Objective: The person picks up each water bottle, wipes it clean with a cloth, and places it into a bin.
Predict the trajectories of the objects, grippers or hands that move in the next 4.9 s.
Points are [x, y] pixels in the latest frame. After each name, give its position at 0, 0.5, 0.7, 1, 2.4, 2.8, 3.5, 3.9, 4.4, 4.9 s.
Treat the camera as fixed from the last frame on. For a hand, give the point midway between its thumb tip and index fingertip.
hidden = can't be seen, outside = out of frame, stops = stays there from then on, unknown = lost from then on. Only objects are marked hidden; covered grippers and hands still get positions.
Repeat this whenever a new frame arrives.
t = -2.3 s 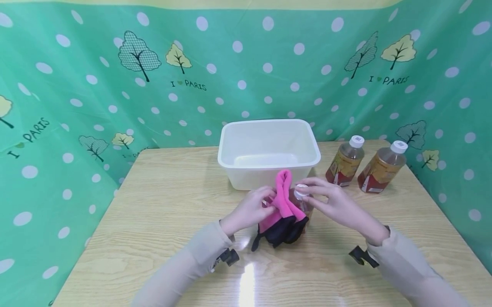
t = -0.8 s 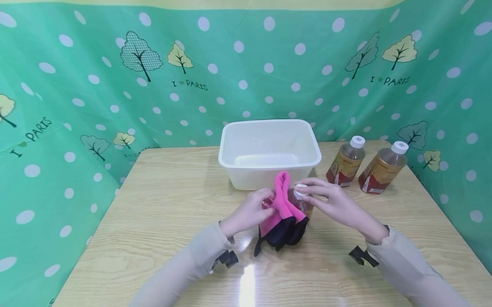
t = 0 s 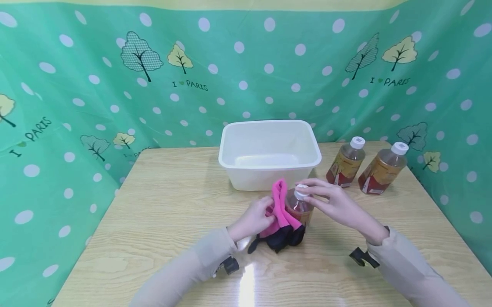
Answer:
pink and black cloth: [280, 219] [280, 223] [280, 220] [282, 216] [280, 222] [280, 222] [274, 221] [265, 220] [261, 221] [260, 222]
tea bottle with white cap: [299, 211] [298, 211] [299, 210] [301, 208] [299, 210] [300, 210] [298, 207] [303, 197] [306, 175] [309, 148]
left hand: [275, 215] [271, 222] [273, 218] [275, 213] [273, 221] [272, 221] [267, 220] [258, 219] [253, 219] [252, 221]
right hand: [301, 198] [300, 198] [300, 197] [300, 198] [300, 198] [302, 198] [303, 193] [307, 178] [315, 144] [321, 106]

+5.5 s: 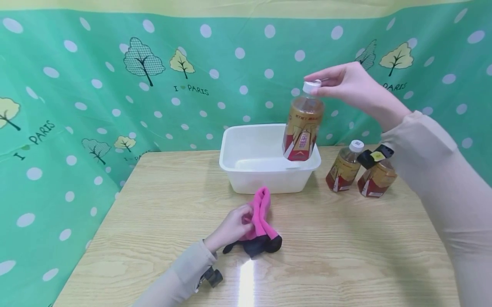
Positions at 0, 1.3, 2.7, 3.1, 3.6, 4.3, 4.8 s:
tea bottle with white cap: [303, 125] [295, 147] stops
right hand: [307, 84] [294, 124] [292, 121] [291, 121] [289, 126] [292, 127] [292, 122]

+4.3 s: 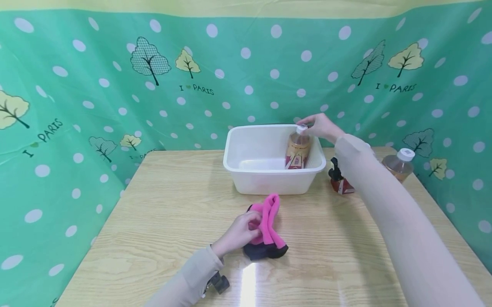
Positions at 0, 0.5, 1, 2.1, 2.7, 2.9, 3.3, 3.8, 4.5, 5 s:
tea bottle with white cap: [342, 181] [342, 181] [342, 181] [342, 181] [352, 169] [352, 170] [350, 170] [351, 173] [334, 188] [316, 198]
right hand: [297, 128] [297, 123] [313, 121] [355, 137] [358, 144] [358, 145] [358, 144] [359, 146] [339, 163] [320, 175]

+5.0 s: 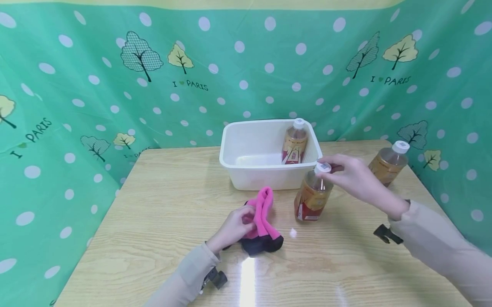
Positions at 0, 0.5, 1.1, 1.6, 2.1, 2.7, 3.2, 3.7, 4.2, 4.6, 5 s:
pink and black cloth: [261, 224] [261, 224] [260, 221] [262, 212] [275, 208] [282, 208] [278, 215] [279, 220] [281, 210] [282, 209] [280, 215]
tea bottle with white cap: [313, 194] [301, 200] stops
left hand: [255, 223] [254, 222] [253, 220] [254, 207] [267, 203] [275, 203] [273, 209] [272, 216] [274, 206] [277, 203] [275, 211]
right hand: [317, 170] [304, 177] [297, 185] stops

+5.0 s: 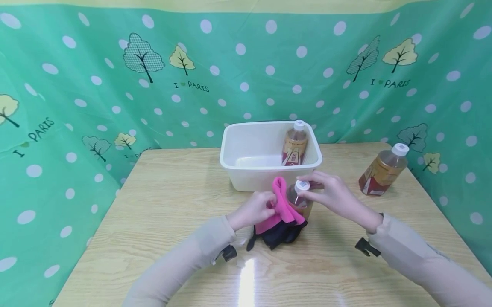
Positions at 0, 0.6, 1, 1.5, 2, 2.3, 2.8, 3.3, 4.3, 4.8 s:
pink and black cloth: [280, 216] [280, 221] [283, 211] [283, 211] [281, 217] [280, 219] [278, 219] [268, 217] [262, 216] [269, 212]
left hand: [275, 212] [274, 218] [277, 208] [276, 209] [274, 216] [273, 219] [270, 219] [261, 216] [255, 215] [262, 209]

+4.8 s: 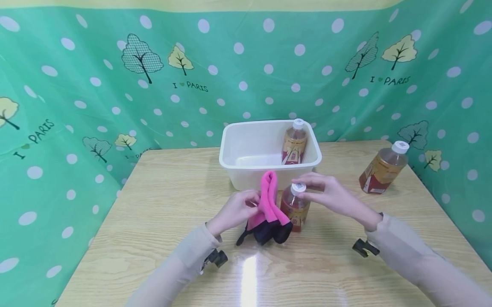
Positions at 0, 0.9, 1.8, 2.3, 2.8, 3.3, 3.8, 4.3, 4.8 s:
pink and black cloth: [268, 211] [281, 208] [277, 218] [280, 210] [280, 208] [278, 216] [276, 219] [279, 212] [280, 210]
left hand: [261, 209] [273, 204] [271, 216] [271, 206] [272, 205] [272, 213] [271, 218] [272, 208] [273, 207]

